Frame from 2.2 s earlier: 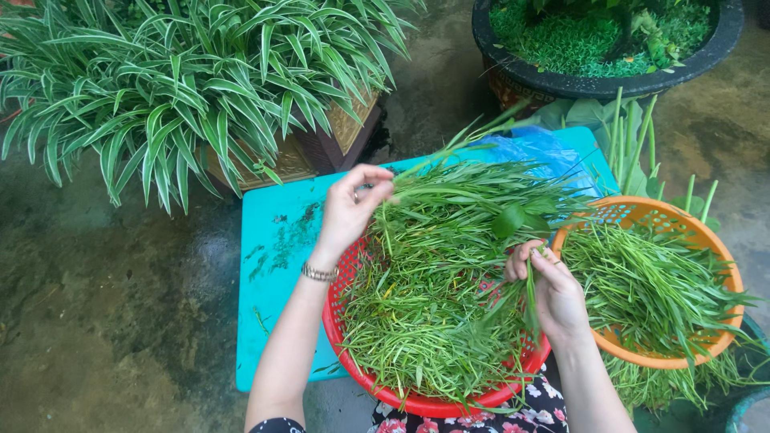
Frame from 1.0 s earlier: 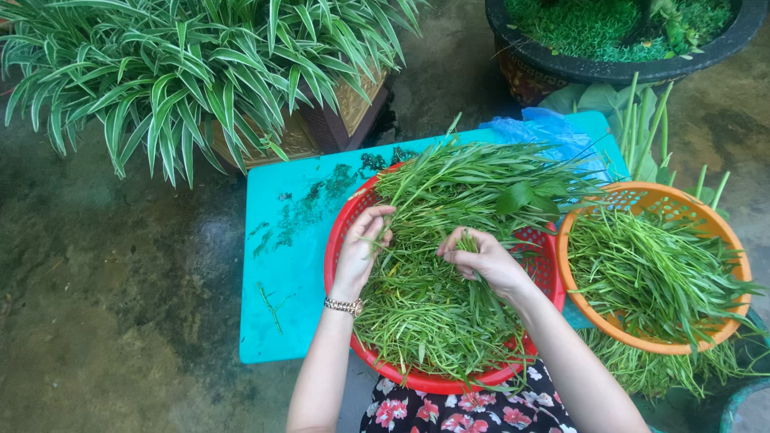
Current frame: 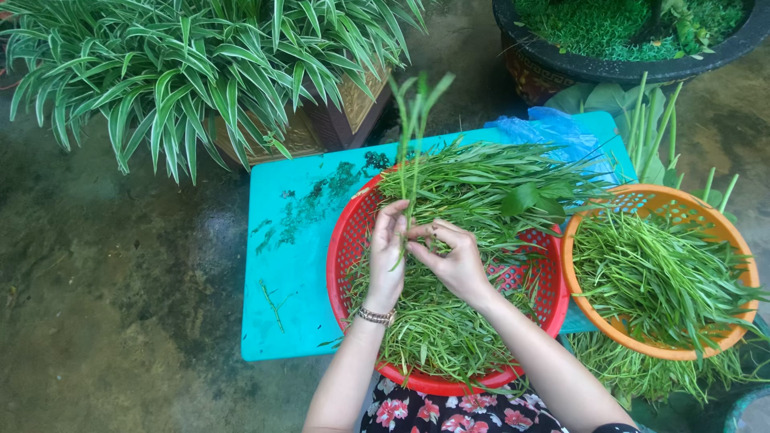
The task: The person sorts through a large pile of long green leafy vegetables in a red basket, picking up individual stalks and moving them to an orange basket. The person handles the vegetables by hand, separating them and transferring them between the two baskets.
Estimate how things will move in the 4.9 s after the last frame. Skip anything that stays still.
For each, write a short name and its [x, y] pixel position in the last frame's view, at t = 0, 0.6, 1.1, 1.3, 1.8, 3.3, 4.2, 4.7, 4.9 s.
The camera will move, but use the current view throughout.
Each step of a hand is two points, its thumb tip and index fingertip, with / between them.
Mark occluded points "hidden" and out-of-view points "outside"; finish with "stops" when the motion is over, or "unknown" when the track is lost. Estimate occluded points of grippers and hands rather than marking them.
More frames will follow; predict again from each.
handful of picked green leafy shoots: [442, 250] [474, 244] [454, 279] [457, 288] [480, 289] [559, 292] [529, 299] [488, 290] [479, 287]
long leafy green stalk: [411, 156] [445, 175] [426, 207] [434, 217] [473, 230] hidden hidden hidden hidden
short thin green sprig: hidden hidden hidden hidden hidden hidden [364, 210] [399, 280] [414, 288]
left hand: [403, 219]/[408, 207] [401, 229]/[415, 224] [420, 265]/[410, 241] [424, 275]/[414, 250] [442, 302]/[437, 263] [392, 294]/[390, 278] [379, 245]/[376, 240] [419, 280]/[417, 277] [434, 294]/[434, 290]
right hand: [413, 248]/[413, 237] [444, 248]/[443, 246] [434, 274]/[434, 266] [440, 285]/[439, 280] [455, 289]/[450, 275] [558, 264]/[553, 258] [524, 265]/[516, 261] [455, 292]/[456, 276] [450, 289]/[444, 259]

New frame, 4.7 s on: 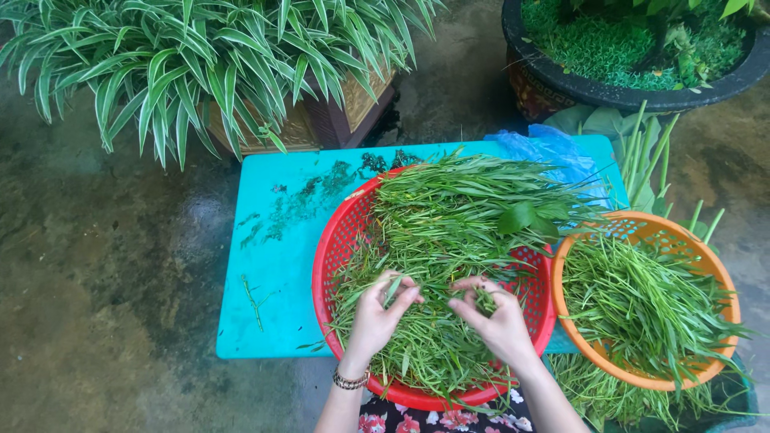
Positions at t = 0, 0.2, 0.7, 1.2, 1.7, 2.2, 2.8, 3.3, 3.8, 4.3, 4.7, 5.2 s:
handful of picked green leafy shoots: [484, 307] [475, 303] [481, 317] [488, 311] [479, 312] [485, 318] [486, 342] [495, 324] [609, 270] hidden hidden hidden
short thin green sprig: [395, 289] [410, 299] [430, 299] [476, 307] [458, 289] hidden hidden hidden hidden hidden hidden hidden
large bundle of long leafy greens: [479, 202] [479, 202] [479, 202] [479, 202] [479, 202] [479, 202] [479, 202] [479, 202] [479, 202] [479, 202] [497, 209] [501, 207]
left hand: [415, 290]/[413, 286] [430, 306]/[429, 302] [438, 317]/[437, 314] [454, 307]/[453, 298] [447, 288]/[440, 284] [411, 284]/[407, 279] [413, 284]/[410, 282] [441, 311]/[437, 307] [414, 297]/[413, 273] [411, 197]/[405, 174] [445, 229]/[428, 171] [449, 249]/[440, 182]
right hand: [451, 305]/[453, 289] [446, 303]/[442, 271] [466, 281]/[465, 277] [460, 311]/[455, 303] [455, 291]/[454, 287] [488, 272]/[480, 273] [462, 312]/[466, 307] [470, 307]/[468, 290] [602, 262]/[625, 244] [639, 291]/[671, 267] [495, 285]/[495, 268] [462, 249]/[469, 227]

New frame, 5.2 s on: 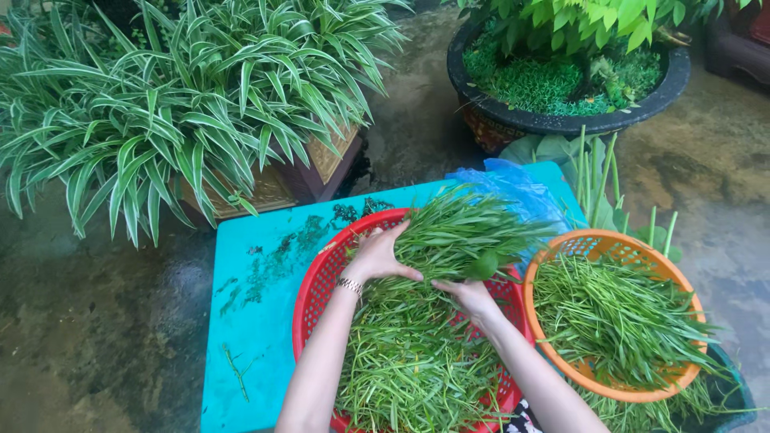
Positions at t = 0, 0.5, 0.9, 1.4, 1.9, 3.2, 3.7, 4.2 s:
large bundle of long leafy greens: [463, 235] [459, 208] [447, 206] [441, 200] stops
pile of loose green stem trimmings: [415, 363] [415, 363] [415, 363] [400, 351] [417, 340] [413, 327] [418, 336] [420, 337]
small bare green stem piece: [236, 373] [236, 373] [236, 373] [236, 373] [236, 373] [243, 331] hidden hidden
left hand: [421, 281]/[405, 217] [430, 260]/[396, 207] [388, 260]/[363, 216] [372, 393]/[365, 320] [367, 344]/[368, 295] [254, 343]/[247, 348] [387, 389]/[360, 324] [339, 333]/[357, 299]
right hand: [435, 279]/[440, 256] [448, 255]/[455, 237] [487, 288]/[492, 267] [418, 421]/[400, 345] [482, 327]/[460, 308] [392, 352]/[385, 327] [464, 363]/[449, 351] [492, 359]/[475, 347]

